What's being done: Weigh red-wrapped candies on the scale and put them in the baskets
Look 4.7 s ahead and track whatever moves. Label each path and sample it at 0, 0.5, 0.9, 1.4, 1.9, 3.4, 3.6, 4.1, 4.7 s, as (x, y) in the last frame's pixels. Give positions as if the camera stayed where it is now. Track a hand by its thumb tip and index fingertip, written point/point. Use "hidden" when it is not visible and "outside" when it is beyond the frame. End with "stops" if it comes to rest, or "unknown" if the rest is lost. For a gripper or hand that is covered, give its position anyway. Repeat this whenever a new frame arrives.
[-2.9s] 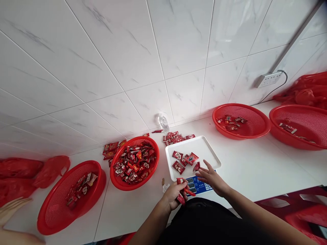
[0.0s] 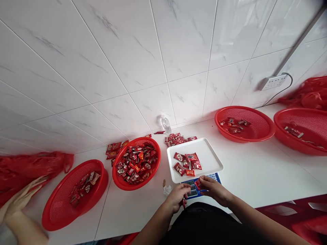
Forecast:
handful of dark red candy packets: (197, 185) (197, 192) (199, 194) (199, 188) (199, 188) (187, 195) (187, 196) (190, 192) (206, 189)
left hand: (191, 189)/(191, 188) (185, 190)/(187, 179) (197, 186)/(197, 177) (176, 160)/(183, 153) (182, 165)/(178, 155) (157, 172)/(156, 171) (147, 177)/(145, 175) (157, 163)/(157, 161) (200, 169)/(198, 157)
right hand: (201, 179)/(200, 183) (197, 186)/(194, 188) (196, 196)/(189, 182) (199, 193)/(193, 184) (198, 192)/(194, 186) (190, 196)/(187, 196) (189, 198)/(186, 195) (192, 194)/(190, 194) (208, 190)/(203, 190)

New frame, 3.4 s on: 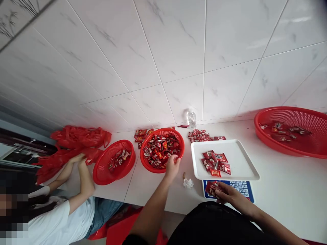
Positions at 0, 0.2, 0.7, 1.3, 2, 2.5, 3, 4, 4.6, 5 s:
handful of dark red candy packets: (213, 189) (212, 190) (216, 187) (237, 190) (243, 190) (245, 190) (247, 191) (252, 195) stops
batch of red-wrapped candies: (216, 163) (216, 163) (216, 163) (220, 157) (218, 158) (221, 158) (219, 157) (215, 153) (220, 156) (221, 155)
left hand: (180, 160)/(179, 159) (169, 162)/(167, 160) (180, 151)/(180, 150) (227, 168)/(226, 155) (216, 157)/(214, 154) (224, 172)/(219, 152) (221, 171)/(219, 149) (211, 157)/(211, 148) (220, 166)/(214, 149) (220, 163)/(216, 153)
right hand: (216, 190)/(211, 190) (215, 192)/(210, 189) (219, 189)/(215, 189) (240, 191)/(232, 189) (249, 192)/(239, 189) (250, 193)/(241, 192) (252, 194)/(244, 194) (259, 198)/(250, 197) (258, 198)/(248, 196) (257, 197)/(246, 196)

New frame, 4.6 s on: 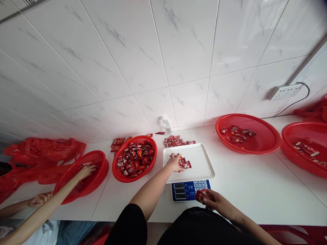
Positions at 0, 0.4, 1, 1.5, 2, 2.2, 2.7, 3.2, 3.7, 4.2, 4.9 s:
handful of dark red candy packets: (201, 196) (200, 197) (200, 197) (182, 200) (162, 202) (159, 200) (161, 193) (162, 194) (159, 195) (160, 196) (161, 201)
batch of red-wrapped candies: (182, 163) (184, 162) (177, 162) (129, 184) (75, 186) (75, 182) (70, 180) stops
left hand: (185, 172)/(182, 156) (186, 170)/(184, 160) (182, 161)/(180, 160) (138, 181)/(138, 180) (88, 180)/(84, 180) (88, 178)/(83, 178) (131, 172)/(132, 168) (147, 163)/(147, 162) (140, 175)/(141, 170) (148, 168)/(148, 163) (146, 172)/(147, 170)
right hand: (204, 199)/(201, 198) (203, 198)/(199, 198) (203, 199)/(200, 199) (182, 202)/(180, 200) (161, 204)/(162, 201) (159, 202)/(160, 200) (159, 195)/(162, 193) (161, 195)/(163, 193) (158, 197)/(159, 194) (159, 198)/(160, 195) (160, 203)/(162, 199)

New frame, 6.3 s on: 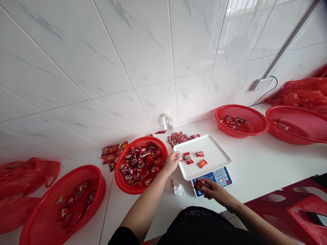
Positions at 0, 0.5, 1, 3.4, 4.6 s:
handful of dark red candy packets: (200, 185) (200, 170) (201, 169) (190, 174) (190, 174)
left hand: (181, 156)/(182, 155) (158, 169)/(160, 168) (184, 168)/(181, 157) (162, 173)/(158, 169) (183, 177)/(185, 177)
right hand: (202, 187)/(200, 186) (203, 170)/(202, 163) (205, 174)/(203, 167) unknown

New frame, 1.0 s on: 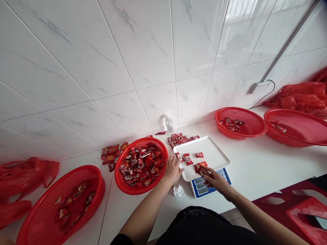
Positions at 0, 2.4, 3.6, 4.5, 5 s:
handful of dark red candy packets: (200, 169) (190, 173) stops
small red candy packet: hidden hidden (185, 178) (197, 168) (195, 174)
left hand: (184, 169)/(181, 158) (162, 173)/(158, 169) (183, 177)/(185, 177) (160, 179)/(158, 175) (156, 176)/(154, 173)

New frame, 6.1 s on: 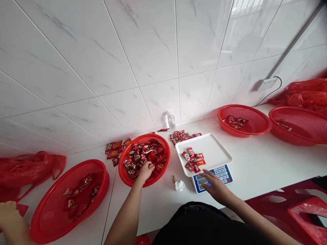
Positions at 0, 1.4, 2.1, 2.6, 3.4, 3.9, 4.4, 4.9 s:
red candy packet with white label: (151, 166) (194, 189) (198, 177) (198, 180) (201, 183) (206, 182) stops
red-wrapped candies: hidden hidden hidden (151, 173) (195, 188) (200, 190) stops
left hand: (154, 166)/(153, 164) (188, 182)/(188, 185) (154, 177)/(152, 171) (152, 171)/(153, 172) (187, 180)/(187, 181) (165, 163)/(162, 158) unknown
right hand: (204, 184)/(199, 175) (196, 187)/(199, 197) (199, 179)/(202, 188) (200, 183)/(202, 190) (196, 183)/(194, 183) (199, 185)/(196, 182) (200, 185)/(197, 184) (200, 185)/(199, 185)

